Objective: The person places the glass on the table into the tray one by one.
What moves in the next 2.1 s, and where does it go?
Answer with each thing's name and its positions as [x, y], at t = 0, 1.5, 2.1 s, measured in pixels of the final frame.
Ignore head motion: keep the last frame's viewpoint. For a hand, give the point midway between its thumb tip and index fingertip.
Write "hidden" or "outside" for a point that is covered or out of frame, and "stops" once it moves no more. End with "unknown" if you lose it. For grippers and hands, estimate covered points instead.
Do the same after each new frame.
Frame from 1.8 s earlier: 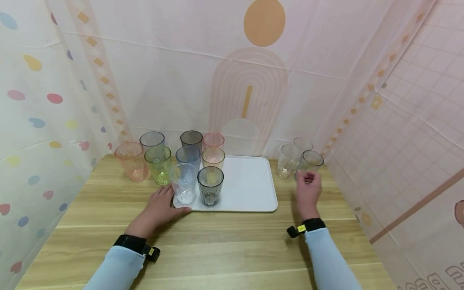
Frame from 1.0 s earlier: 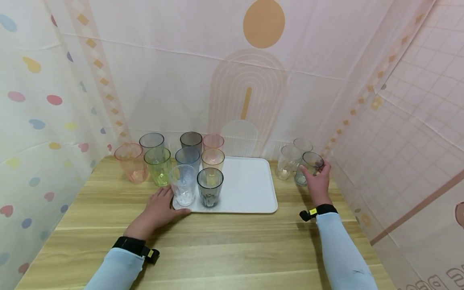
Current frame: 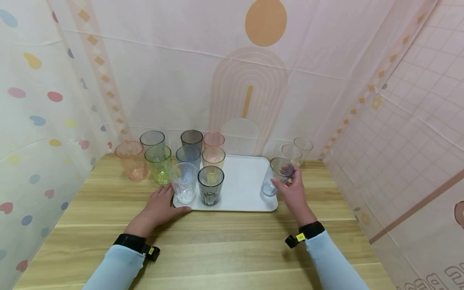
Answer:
light blue glass: [276, 176] [235, 148] [235, 150]
right hand: [269, 170] [227, 142] [226, 145]

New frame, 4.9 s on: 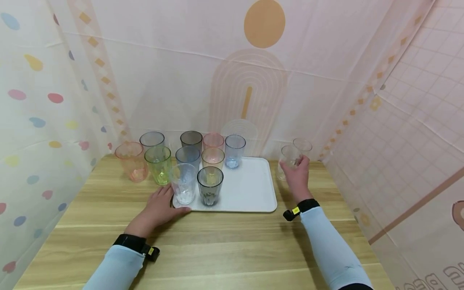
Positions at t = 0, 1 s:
clear glass: [288, 161] [242, 166]
right hand: [279, 159] [232, 162]

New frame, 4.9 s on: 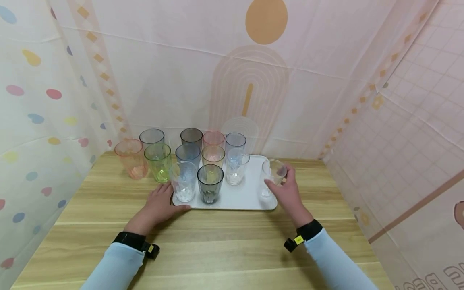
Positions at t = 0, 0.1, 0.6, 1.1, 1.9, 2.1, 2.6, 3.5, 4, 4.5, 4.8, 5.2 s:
clear glass: [271, 178] [264, 181] [243, 185] [237, 186] stops
pink glass: [132, 159] [132, 159] [132, 159] [132, 159] [132, 159] [132, 159] [132, 159] [132, 159] [132, 159] [132, 181] [158, 208] [208, 219]
right hand: [263, 172] [256, 175] [234, 178] [229, 179] [239, 179] [249, 183] [264, 201] [271, 206] [272, 207] [271, 207] [266, 207] [246, 213]

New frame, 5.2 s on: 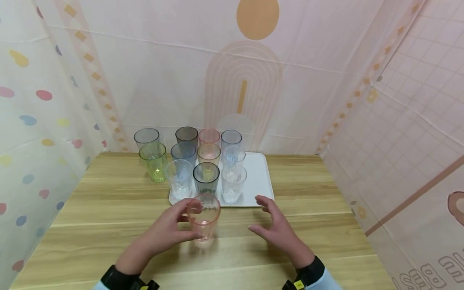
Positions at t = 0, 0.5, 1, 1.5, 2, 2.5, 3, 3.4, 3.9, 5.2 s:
pink glass: [204, 217] [235, 219] [241, 216] [265, 183] [260, 153] [255, 147] stops
left hand: [193, 218] [222, 222] [210, 215] [167, 212] [158, 211] [156, 213] [154, 213] [153, 211] [152, 208] [141, 155]
right hand: [242, 210] [225, 218] [231, 215] [256, 181] [251, 152] [245, 144] [244, 145] [247, 148] [261, 183] [267, 212]

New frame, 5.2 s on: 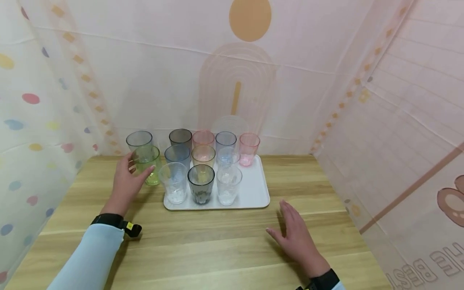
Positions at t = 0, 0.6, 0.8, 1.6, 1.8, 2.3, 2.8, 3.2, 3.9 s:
green glass: [148, 165] [138, 181] [133, 192] [219, 222] [225, 224] [237, 217] [257, 204] [259, 178] [252, 164]
left hand: [134, 158] [123, 173] [120, 185] [206, 218] [211, 220] [188, 217] [144, 218] [143, 218] [140, 215]
right hand: [263, 213] [262, 212] [258, 212] [221, 219] [218, 220] [228, 213] [249, 199] [251, 172] [244, 156]

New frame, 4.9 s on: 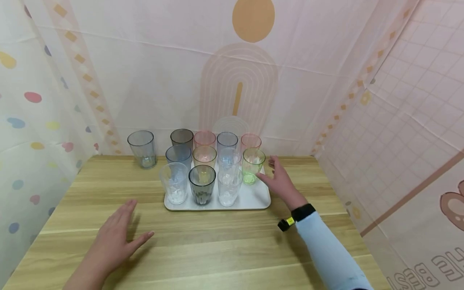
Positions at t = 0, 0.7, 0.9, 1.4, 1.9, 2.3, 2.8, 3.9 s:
gray-blue glass: [143, 149] [143, 149] [143, 149] [143, 149] [144, 149] [142, 157] [136, 201] [230, 233]
left hand: [136, 214] [132, 213] [126, 203] [119, 150] [130, 140] [128, 148] [122, 193] [216, 230]
right hand: [253, 165] [263, 221] [261, 221] [259, 223] [259, 222] [261, 221] [255, 221] [226, 230]

